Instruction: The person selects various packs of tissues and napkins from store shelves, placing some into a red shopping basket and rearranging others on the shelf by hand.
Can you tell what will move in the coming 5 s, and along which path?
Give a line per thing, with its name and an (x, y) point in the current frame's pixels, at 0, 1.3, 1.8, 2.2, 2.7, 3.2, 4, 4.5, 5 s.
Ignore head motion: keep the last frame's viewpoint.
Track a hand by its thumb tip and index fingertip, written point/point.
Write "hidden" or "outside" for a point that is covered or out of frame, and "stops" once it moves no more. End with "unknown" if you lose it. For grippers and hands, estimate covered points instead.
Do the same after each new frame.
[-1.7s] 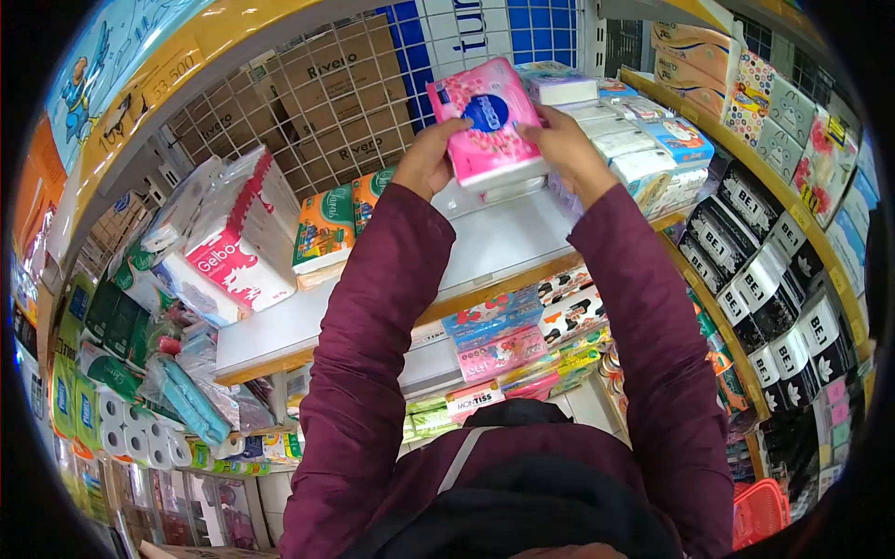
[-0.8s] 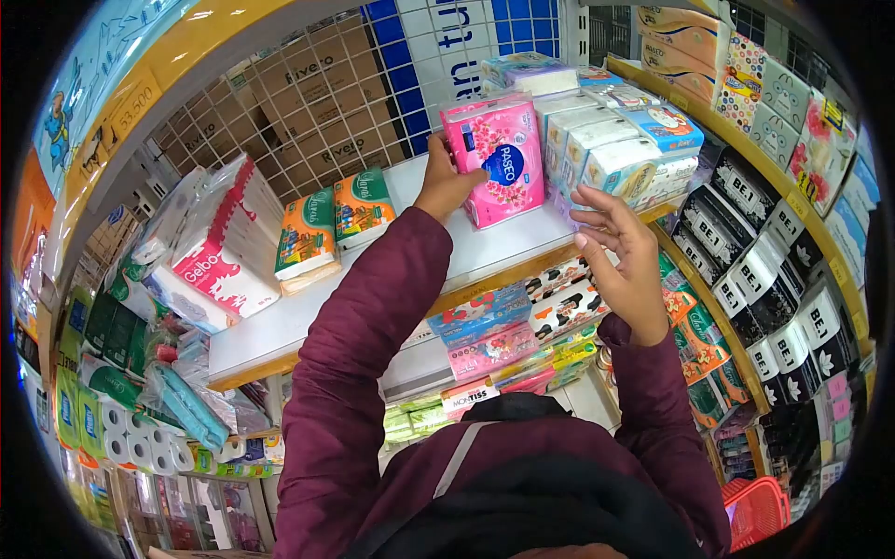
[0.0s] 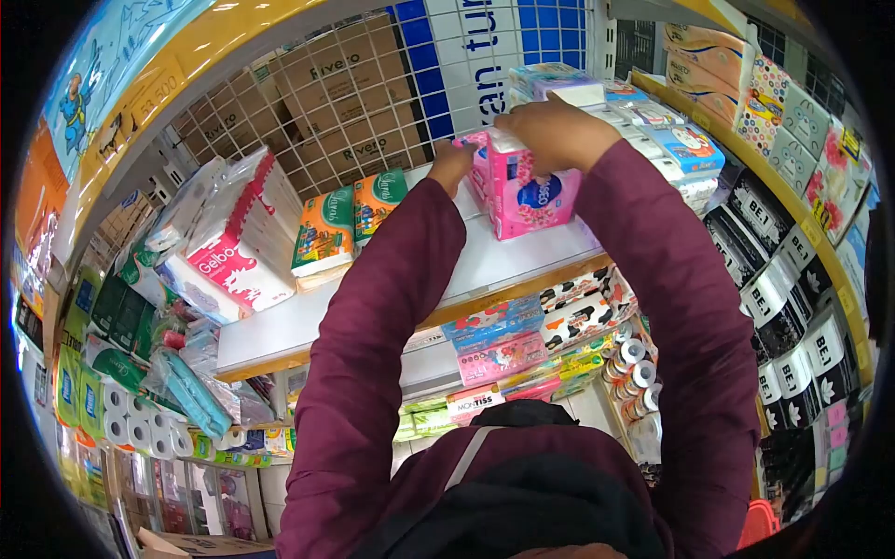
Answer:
bright pink Paseo tissue pack: (529, 186) (547, 204) (545, 198) stops
bright pink Paseo tissue pack: (475, 161) (489, 164) (491, 170) stops
light pink floral Paseo tissue pack: hidden hidden hidden hidden hidden outside outside (659, 554) outside
purple floral Paseo tissue pack: hidden hidden hidden hidden hidden (680, 554) (680, 554) (697, 543) outside
left hand: (481, 142)/(457, 145) (509, 159)/(463, 154) (493, 154)/(469, 154) (502, 199)/(483, 152) (484, 245)/(436, 172) (561, 380)/(508, 292) (624, 557)/(642, 520) unknown
right hand: (551, 178)/(502, 123) (563, 180)/(521, 142) (556, 170)/(511, 126) (573, 177)/(518, 109) (725, 433)/(792, 364) unknown

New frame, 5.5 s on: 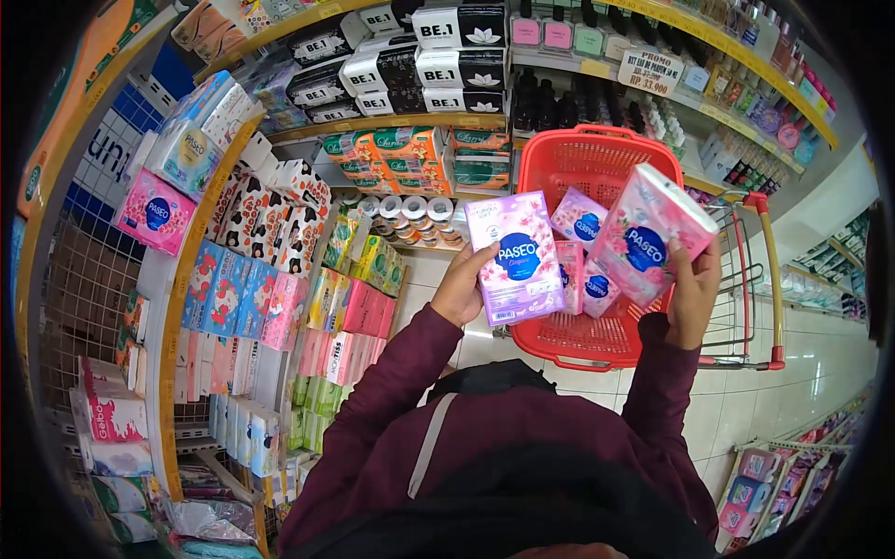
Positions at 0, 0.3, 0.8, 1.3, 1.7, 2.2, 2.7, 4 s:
light pink floral Paseo tissue pack: (650, 238) (670, 240) (396, 254) (351, 289) (279, 276) (250, 262) (208, 391) (134, 316)
purple floral Paseo tissue pack: (515, 257) (510, 255) (440, 314) (357, 346) (272, 324) (186, 293) (148, 344) (86, 305)
left hand: (495, 245)/(504, 235) (485, 243)/(494, 225) (398, 278)/(408, 262) (298, 315)/(305, 297) (232, 320)/(240, 296) (203, 327)/(199, 290) (168, 398)/(153, 373) (115, 327)/(104, 321)
right hand: (675, 240)/(686, 216) (707, 242)/(715, 218) (401, 272)/(396, 237) (337, 316)/(326, 268) (268, 331)/(235, 296) (236, 305)/(198, 277) (219, 274)/(197, 260) (140, 201)/(129, 201)

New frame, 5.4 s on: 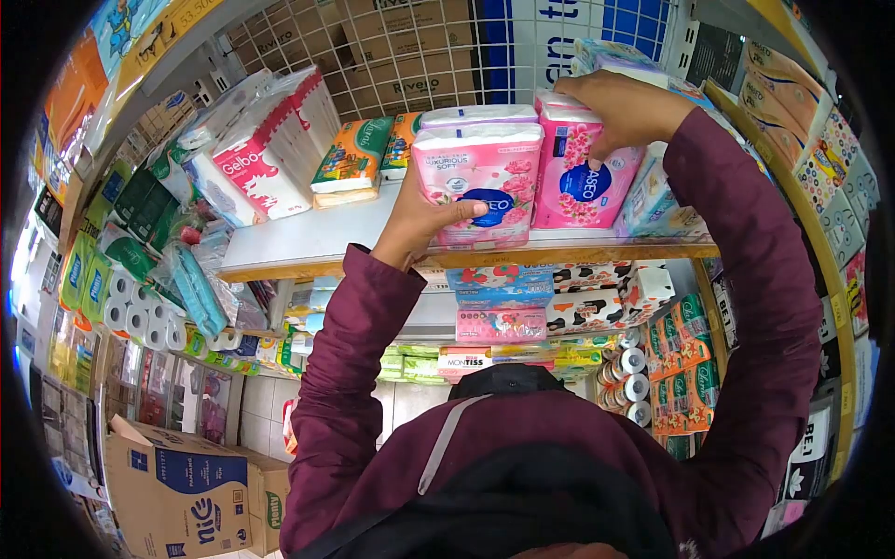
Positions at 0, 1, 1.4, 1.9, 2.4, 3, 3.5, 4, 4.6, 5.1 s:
bright pink Paseo tissue pack: (583, 168) (595, 184) stops
bright pink Paseo tissue pack: (535, 127) (535, 127) (535, 127) (551, 126) (595, 130) (588, 110) stops
light pink floral Paseo tissue pack: (478, 189) (490, 190) (489, 187) (490, 181) (493, 186) (492, 190) (486, 188) (484, 185) (492, 172) (491, 184)
purple floral Paseo tissue pack: (478, 117) (488, 121) (494, 122) (497, 125) (499, 127) (500, 125) (500, 122) (497, 104) hidden hidden
left hand: (483, 210)/(455, 146) (480, 203)/(452, 144) (473, 191)/(457, 150) (464, 183)/(454, 151) (465, 188)/(451, 151) (468, 199)/(440, 141) (472, 211)/(440, 139) (464, 168)/(446, 130) (472, 153)/(450, 130) (485, 173)/(451, 136)
right hand: (599, 161)/(563, 94) (606, 174)/(549, 84) (515, 69)/(522, 60) (534, 137)/(523, 116) (528, 122)/(523, 96) (543, 97)/(516, 50) (634, 385)/(672, 205) unknown

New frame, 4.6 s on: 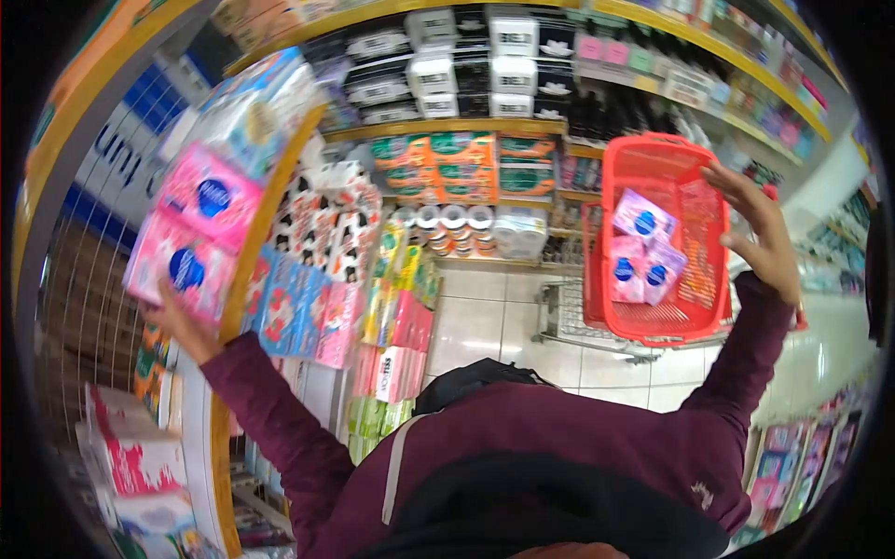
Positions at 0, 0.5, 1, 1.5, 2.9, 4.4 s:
light pink floral Paseo tissue pack: (182, 268) (182, 268) (180, 273) (122, 349) (175, 293) (175, 293)
purple floral Paseo tissue pack: (660, 271) (665, 259) (656, 267) (646, 226) (539, 280) (181, 244)
left hand: (161, 273)/(149, 288) (170, 265)/(148, 284) (167, 273)/(150, 285) (115, 350)/(112, 363) (549, 282)/(543, 266) (146, 310)/(145, 286)
right hand: (721, 242)/(718, 165) (639, 274)/(651, 261) (663, 259)/(674, 252) (649, 227)/(645, 201) (635, 243)/(638, 222) (185, 260)/(157, 262)

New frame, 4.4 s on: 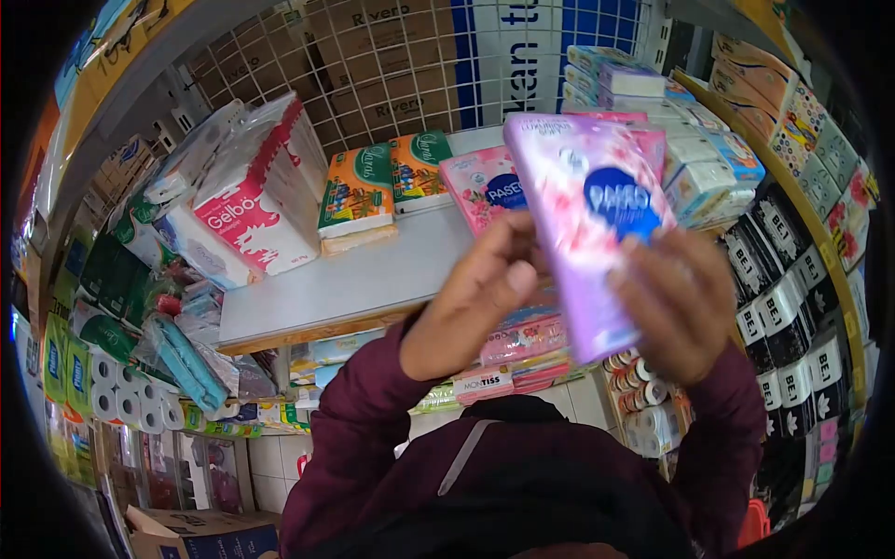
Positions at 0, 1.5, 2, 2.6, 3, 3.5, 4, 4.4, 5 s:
light pink floral Paseo tissue pack: (489, 189) (391, 193) (498, 186) (538, 100) (719, 187) (636, 168) (520, 192) (523, 181) (530, 185)
purple floral Paseo tissue pack: hidden (462, 178) (470, 97) (513, 183) (500, 160) (467, 155) stops
purple floral Paseo tissue pack: (598, 224) (501, 170) (505, 189) (509, 212) stops
left hand: (535, 270)/(539, 212) (341, 196)/(361, 166) (485, 189)/(445, 131) (466, 133)/(473, 130) (470, 148)/(474, 148) (466, 108)/(444, 104) (504, 217)/(482, 173) (510, 227)/(471, 185) (512, 233)/(458, 172)
right hand: (624, 299)/(619, 272) (525, 179)/(513, 160) (542, 168)/(534, 45) (546, 113)/(566, 81) (745, 231)/(738, 174) (673, 203)/(681, 144) (567, 164)/(542, 122) (566, 152)/(542, 117) (577, 162)/(547, 91)

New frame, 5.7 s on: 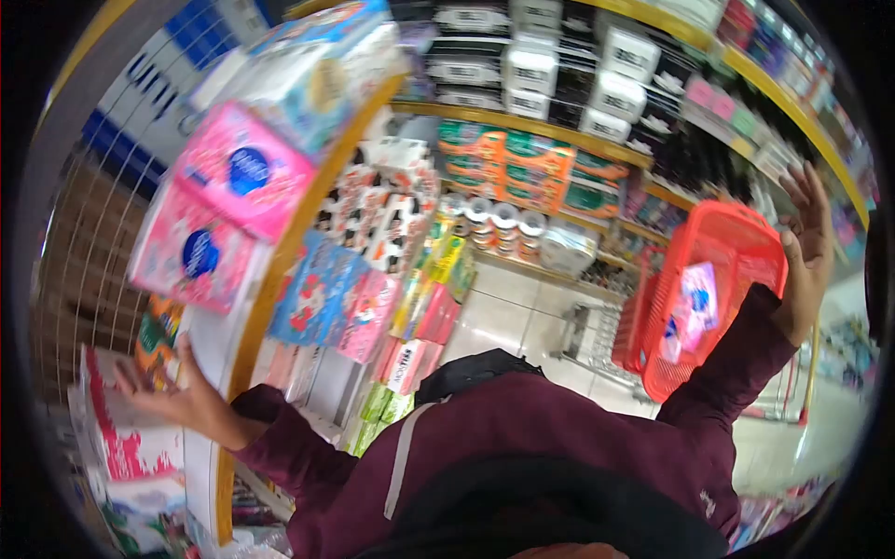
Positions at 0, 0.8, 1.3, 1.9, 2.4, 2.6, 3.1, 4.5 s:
purple floral Paseo tissue pack: (698, 296) (700, 296) (620, 343) (399, 297) (244, 243) (189, 236) (226, 247) (227, 248)
left hand: (178, 333)/(119, 359) (283, 375)/(197, 444) (614, 397)/(599, 334) (384, 369)/(340, 337) (238, 386)/(175, 368) (178, 354)/(132, 336) (192, 290)/(156, 286) (200, 290)/(149, 297)
right hand: (785, 233)/(806, 170) (706, 318)/(714, 308) (661, 348)/(682, 346) (407, 329)/(338, 265) (230, 235)/(161, 210) (159, 214)/(119, 210) (175, 225)/(144, 229) (188, 233)/(125, 207)

